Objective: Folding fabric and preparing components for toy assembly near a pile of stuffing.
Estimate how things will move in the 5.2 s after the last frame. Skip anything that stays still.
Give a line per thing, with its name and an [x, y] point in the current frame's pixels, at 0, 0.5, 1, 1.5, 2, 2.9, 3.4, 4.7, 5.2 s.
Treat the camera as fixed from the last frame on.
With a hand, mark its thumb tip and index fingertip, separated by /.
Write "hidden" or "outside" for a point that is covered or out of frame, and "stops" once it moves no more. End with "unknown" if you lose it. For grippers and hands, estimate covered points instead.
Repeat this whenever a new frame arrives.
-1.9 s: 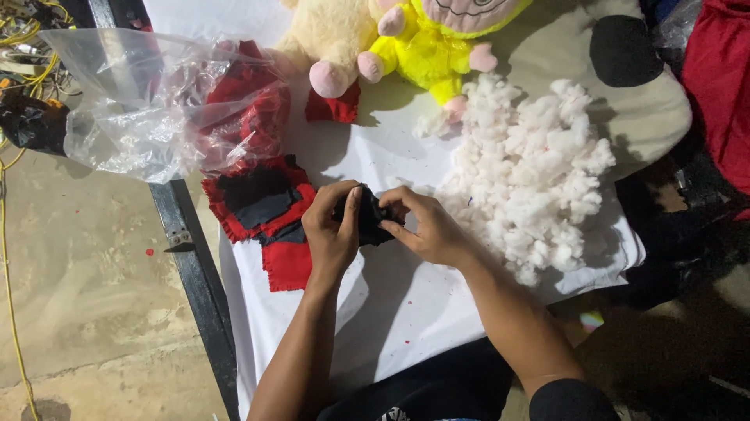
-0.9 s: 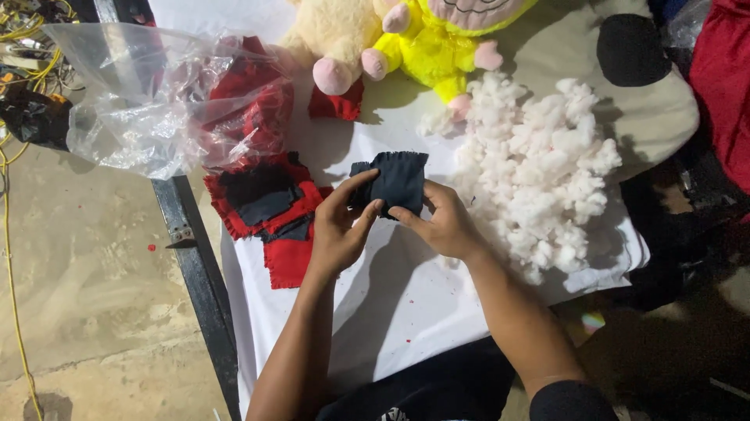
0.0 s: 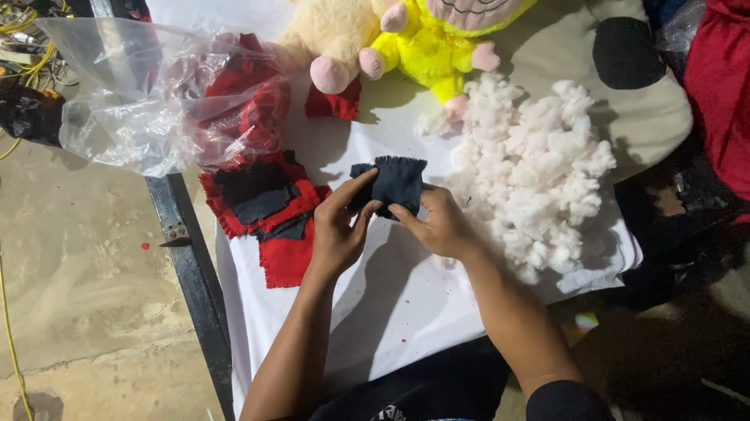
dark navy fabric pouch: [391, 185] [387, 188] [388, 190] [381, 190] [353, 199] [361, 194] [364, 195] [375, 191] [402, 197]
left hand: [376, 201]/[373, 168] [374, 204]/[364, 165] [375, 204]/[367, 167] [373, 197]/[362, 161] [372, 204]/[345, 206] [359, 202]/[357, 187] [362, 203]/[359, 186] [382, 209]/[378, 195] [398, 231]/[395, 196]
right hand: [391, 206]/[408, 222] [393, 202]/[396, 215] [393, 209]/[405, 230] [391, 211]/[404, 230] [378, 238]/[372, 230] [414, 196]/[410, 178] [403, 202]/[393, 197] [385, 201]/[385, 187] [423, 192]/[412, 179]

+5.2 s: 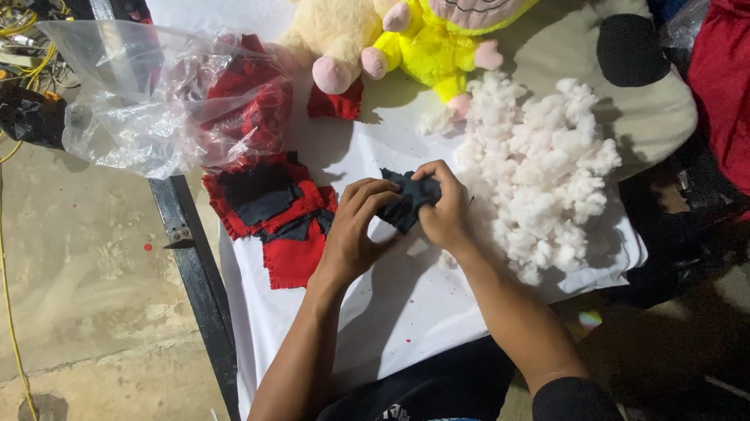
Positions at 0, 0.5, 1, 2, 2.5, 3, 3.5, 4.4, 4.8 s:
dark navy fabric pouch: [407, 196] [379, 200] [386, 221] [368, 190] [366, 191] [369, 193] [369, 188] [377, 185] [386, 186]
white stuffing tuft: [435, 122] [435, 122] [435, 122] [435, 122] [435, 122] [426, 131] [414, 154] [388, 204] [399, 202]
left hand: [403, 231]/[401, 196] [360, 194]/[367, 188] [378, 202]/[385, 201] [392, 203]/[369, 196] [369, 198]/[363, 200] [372, 203]/[368, 195] [370, 199]/[364, 190] [382, 205]/[385, 197] [388, 208]/[382, 192]
right hand: [427, 192]/[416, 178] [378, 226]/[387, 196] [390, 232]/[402, 239] [387, 220]/[384, 218] [402, 205]/[404, 174] [429, 143]/[431, 125] [423, 204]/[422, 197] [388, 207]/[398, 187] [398, 200]/[409, 190]

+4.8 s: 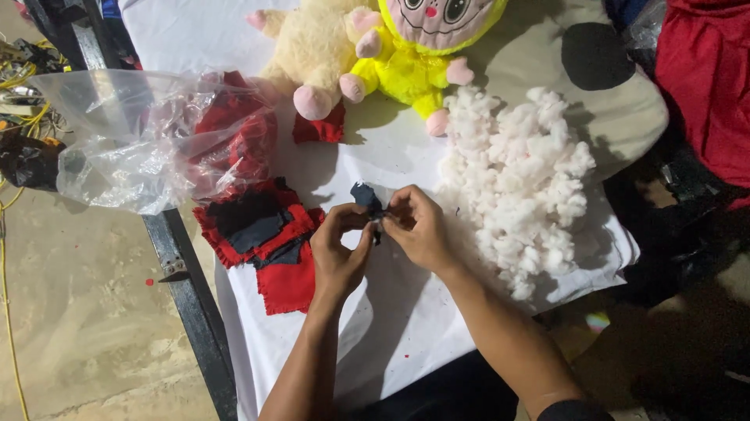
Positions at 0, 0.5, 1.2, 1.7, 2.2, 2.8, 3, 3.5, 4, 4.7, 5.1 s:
dark navy fabric pouch: [368, 205] [361, 202] [369, 206] [382, 200] [368, 202] [365, 236] [366, 247] [364, 208] stops
left hand: [370, 226]/[363, 211] [361, 222]/[362, 212] [377, 234]/[379, 219] [391, 242]/[386, 217] [349, 215]/[353, 213] [350, 217]/[343, 215] [360, 221]/[355, 222] [350, 218]/[330, 186] [360, 221]/[362, 194] [359, 219]/[356, 188] [366, 223]/[359, 189]
right hand: [382, 217]/[391, 206] [373, 224]/[371, 217] [380, 216]/[385, 209] [405, 208]/[406, 192] [368, 233]/[396, 186] [356, 253]/[367, 233] [353, 267]/[367, 259] [370, 229]/[388, 221] [370, 231]/[388, 238] [365, 237]/[375, 235] [374, 232]/[382, 241]

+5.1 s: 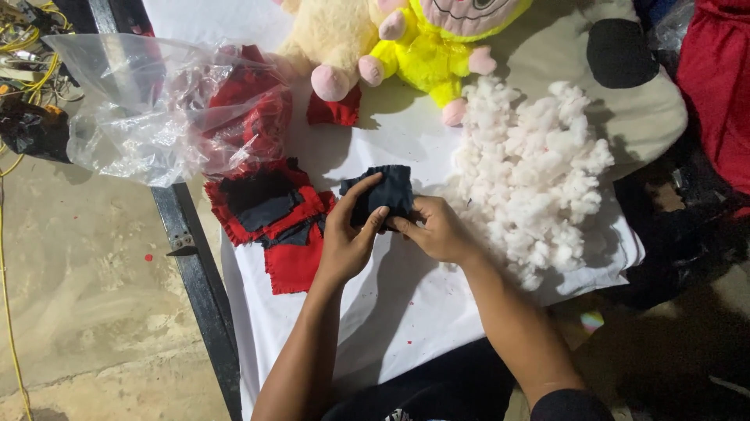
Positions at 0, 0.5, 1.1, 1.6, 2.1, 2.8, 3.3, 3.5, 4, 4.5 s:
small white stuffing tuft: hidden hidden hidden hidden hidden hidden hidden hidden [398, 194] [389, 208]
left hand: [384, 207]/[379, 172] [386, 208]/[381, 178] [386, 208]/[378, 176] [377, 210]/[370, 172] [379, 207]/[369, 167] [374, 202]/[370, 201] [362, 199]/[361, 196] [363, 199]/[362, 193] [370, 199]/[369, 192] [381, 203]/[382, 201]
right hand: [390, 217]/[396, 226] [391, 223]/[391, 234] [394, 218]/[398, 228] [392, 215]/[398, 228] [392, 214]/[399, 222] [388, 224]/[379, 209] [394, 217]/[398, 190] [421, 221]/[403, 203] [400, 203]/[409, 196] [390, 205]/[395, 205]

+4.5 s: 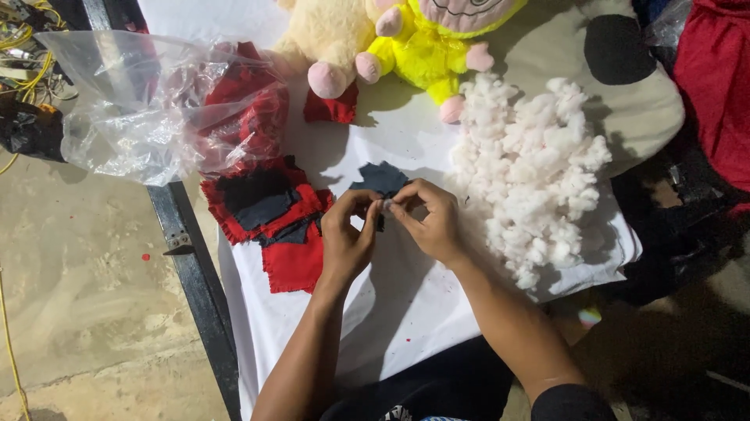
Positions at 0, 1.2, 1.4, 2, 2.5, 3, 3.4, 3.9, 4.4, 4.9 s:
dark navy fabric pouch: [380, 186] [388, 194] [387, 197] [389, 200] [379, 214] [373, 211] [390, 191] [382, 194] [382, 204] [382, 197]
left hand: [379, 200]/[380, 198] [396, 219]/[399, 210] [394, 229]/[401, 220] [386, 209]/[389, 203] [371, 201]/[376, 198] [385, 204]/[370, 183] [389, 211]/[384, 174] [380, 204]/[373, 170] stops
right hand: [388, 203]/[393, 202] [403, 204]/[406, 170] [407, 205]/[381, 177] [394, 201]/[410, 204] [381, 226]/[389, 217] [395, 223]/[393, 227] [393, 213]/[399, 214] [389, 209]/[392, 217] [393, 226]/[398, 237] [400, 220]/[399, 233]

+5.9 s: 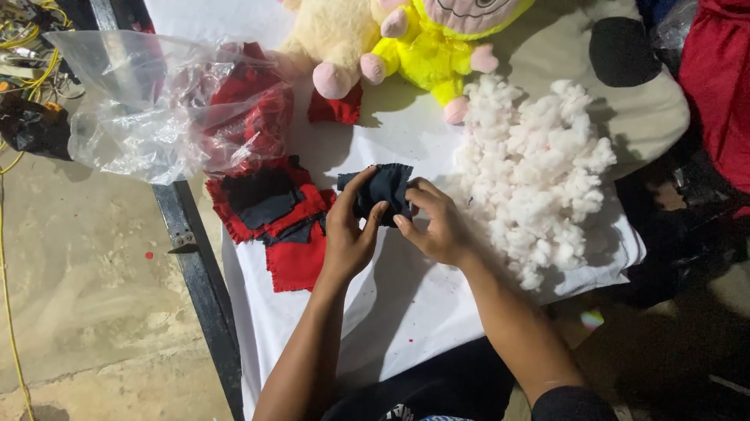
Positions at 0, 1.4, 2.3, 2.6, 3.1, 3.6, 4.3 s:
dark navy fabric pouch: [381, 192] [376, 189] [370, 180] [392, 183] [383, 179] [397, 184] [380, 180]
wispy white stuffing tuft: hidden [439, 252] [386, 199] [395, 206] [389, 203] [403, 203] [386, 206]
left hand: [382, 203]/[370, 167] [374, 203]/[376, 190] [373, 202]/[378, 189] [382, 207]/[385, 186] [379, 203]/[378, 189] [392, 210]/[396, 192] [379, 203]/[373, 184]
right hand: [397, 214]/[400, 213] [443, 270]/[435, 262] [384, 202]/[388, 200] [395, 200]/[405, 190] [389, 215]/[394, 200] [403, 203]/[414, 192] [391, 211]/[391, 204]

